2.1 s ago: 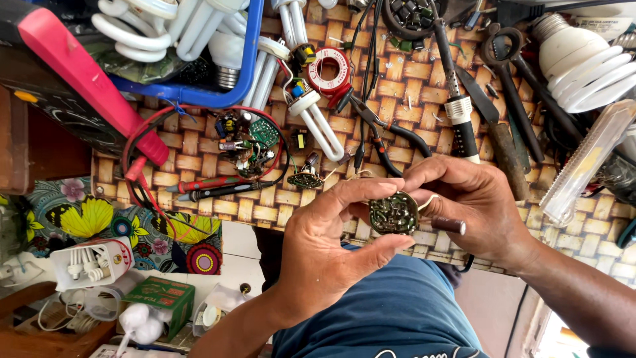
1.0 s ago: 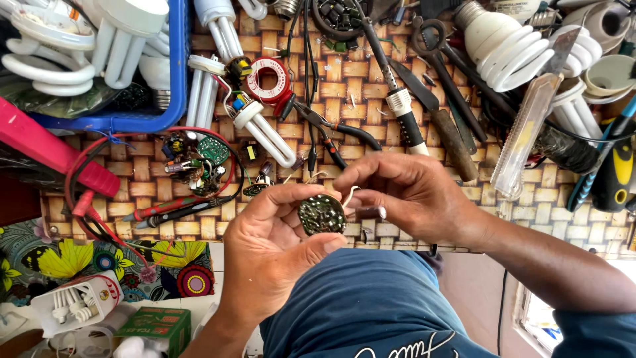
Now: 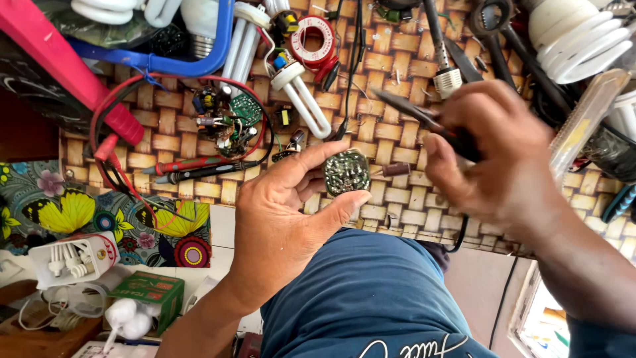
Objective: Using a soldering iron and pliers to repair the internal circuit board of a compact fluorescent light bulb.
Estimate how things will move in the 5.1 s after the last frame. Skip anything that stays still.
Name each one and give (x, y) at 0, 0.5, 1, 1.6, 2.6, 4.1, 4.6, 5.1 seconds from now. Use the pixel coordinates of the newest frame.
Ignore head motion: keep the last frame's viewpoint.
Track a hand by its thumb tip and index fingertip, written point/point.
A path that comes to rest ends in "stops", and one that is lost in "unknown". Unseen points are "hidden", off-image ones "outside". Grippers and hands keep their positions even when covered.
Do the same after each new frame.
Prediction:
round green circuit board with brown capacitor: (347, 173) (338, 169) (339, 168) (338, 168) (333, 175) (339, 184) (342, 194) (335, 191)
needle-nose pliers with black and orange handles: (437, 127) (410, 163) (406, 166) (407, 165) (407, 170) (415, 178) (430, 164) (407, 144)
left hand: (362, 196)/(345, 144) (355, 181)/(332, 142) (354, 180)/(333, 141) (354, 187)/(336, 142) (355, 183)/(323, 152) (349, 211)/(349, 152) (351, 223)/(351, 167) (347, 220)/(341, 161)
right hand: (427, 144)/(448, 132) (394, 178)/(425, 158) (394, 181)/(424, 167) (397, 179)/(421, 168) (399, 182)/(415, 175) (413, 198)/(430, 187) (424, 180)/(441, 175) (395, 160)/(416, 153)

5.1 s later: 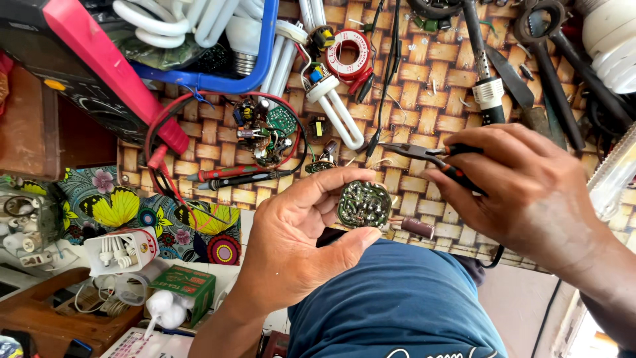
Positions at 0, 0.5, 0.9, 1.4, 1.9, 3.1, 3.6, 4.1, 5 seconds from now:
round green circuit board with brown capacitor: (364, 205) (362, 198) (360, 198) (348, 191) (358, 195) (393, 216) (390, 220) (389, 214) (370, 186)
needle-nose pliers with black and orange handles: (437, 157) (431, 160) (423, 165) stops
left hand: (375, 234)/(370, 175) (378, 227)/(362, 171) (375, 221)/(356, 171) (364, 207)/(340, 156) (373, 204)/(351, 166) (395, 246)/(402, 191) (386, 249)/(401, 196) (385, 245)/(400, 192) (372, 197)/(364, 162)
right hand: (424, 173)/(447, 166) (422, 179)/(442, 168) (415, 196)/(431, 169) (414, 199)/(431, 170) (437, 196)/(440, 179) (441, 212)/(419, 193) (422, 227)/(407, 194) (419, 224)/(413, 210) (446, 179)/(444, 155)

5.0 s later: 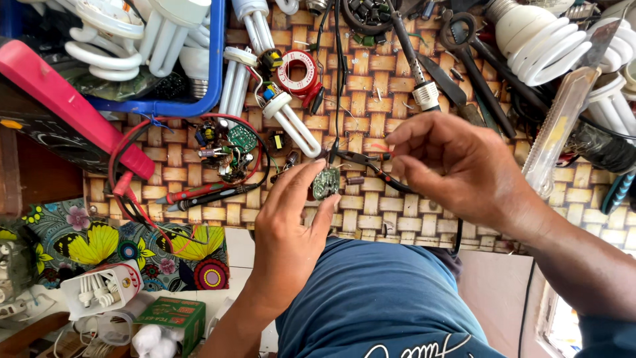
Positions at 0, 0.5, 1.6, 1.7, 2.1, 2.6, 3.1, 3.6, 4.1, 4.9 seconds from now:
round green circuit board with brown capacitor: (326, 183) (351, 170) (369, 195) (369, 195) hidden hidden hidden hidden hidden hidden
utility knife with clear plastic handle: (562, 117) (562, 117) (599, 79) (629, 81) (555, 115) (461, 138) (454, 145) (442, 151) (447, 158) (447, 151)
short red wire: (381, 154) (361, 163) (522, 113) (524, 114) (477, 108) hidden hidden hidden hidden hidden
left hand: (333, 195)/(320, 162) (352, 183)/(345, 160) (514, 123)/(514, 115) (516, 124)/(515, 115) (470, 121)/(466, 108) (426, 129)/(430, 120) (425, 135)/(420, 126) (422, 144)/(419, 140) (434, 146)/(434, 141) (425, 142)/(422, 137)
right hand: (394, 169)/(389, 147) (376, 174)/(382, 166) (563, 106)/(621, 95) (604, 92)/outside (561, 138)/(556, 88) (485, 140)/(470, 106) (476, 143)/(461, 109) (459, 150)/(448, 118) (465, 153)/(448, 123) (454, 149)/(447, 119)

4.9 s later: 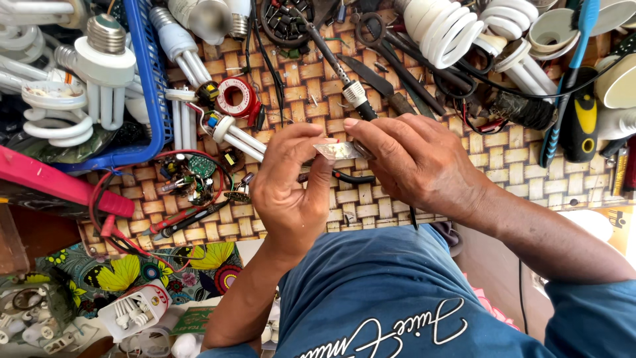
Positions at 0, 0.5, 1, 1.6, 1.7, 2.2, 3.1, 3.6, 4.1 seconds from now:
utility knife with clear plastic handle: (360, 150) (351, 154) (363, 156) (364, 153) (363, 153) (354, 154) (351, 155) (366, 154) (376, 157)
left hand: (326, 153)/(330, 146) (323, 153)/(332, 147) (332, 160)/(338, 149) (328, 156)/(332, 149) (328, 156)/(331, 148) (326, 156)/(331, 151) (323, 154)/(333, 150) (331, 153)/(337, 147) (347, 155)/(351, 152)
right hand: (367, 147)/(350, 125) (365, 145)/(342, 126) (378, 149)/(352, 129) (376, 150)/(354, 126) (378, 150)/(354, 127) (369, 149)/(344, 128) (364, 149)/(344, 127) (365, 151)/(344, 141) (372, 154)/(363, 143)

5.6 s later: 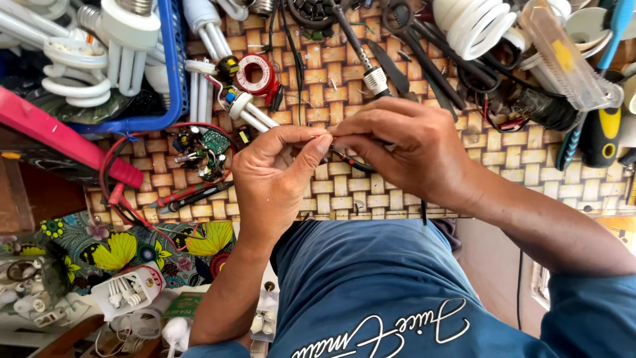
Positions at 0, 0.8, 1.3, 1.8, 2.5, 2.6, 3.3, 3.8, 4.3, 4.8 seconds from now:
round green circuit board with brown capacitor: hidden (300, 169) (325, 107) (349, 57) (341, 70) (339, 67) (351, 64) (356, 67) stops
short red wire: (330, 132) (328, 140) (358, 89) (383, 52) (365, 74) (362, 76) (374, 63) stops
left hand: (326, 142)/(322, 134) (306, 170)/(302, 159) (346, 110)/(336, 78) (323, 13)/(366, 32) (324, 44)/(352, 53) (322, 43)/(352, 52) (340, 46)/(357, 45) (345, 50)/(362, 50) stops
right hand: (336, 142)/(334, 132) (337, 138)/(336, 136) (369, 97)/(363, 100) (395, 60)/(404, 58) (375, 90)/(380, 77) (380, 82)/(385, 73) (394, 70)/(396, 66) (390, 67)/(394, 67) stops

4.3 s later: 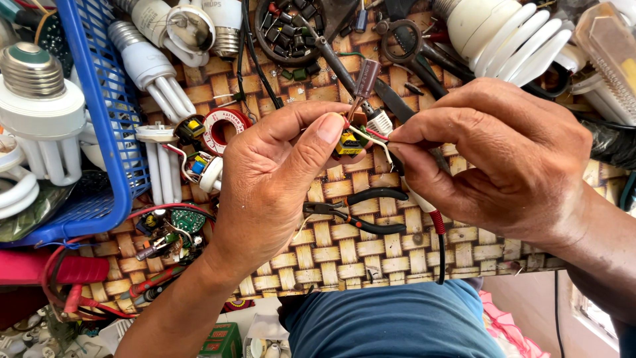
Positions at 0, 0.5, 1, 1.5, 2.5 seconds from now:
round green circuit board with brown capacitor: (350, 140) (351, 142) (352, 142) (353, 145) (354, 122)
left hand: (333, 125)/(357, 114) (334, 126)/(354, 116) (333, 124)/(359, 117) (340, 132)/(358, 117) (358, 152)/(351, 101)

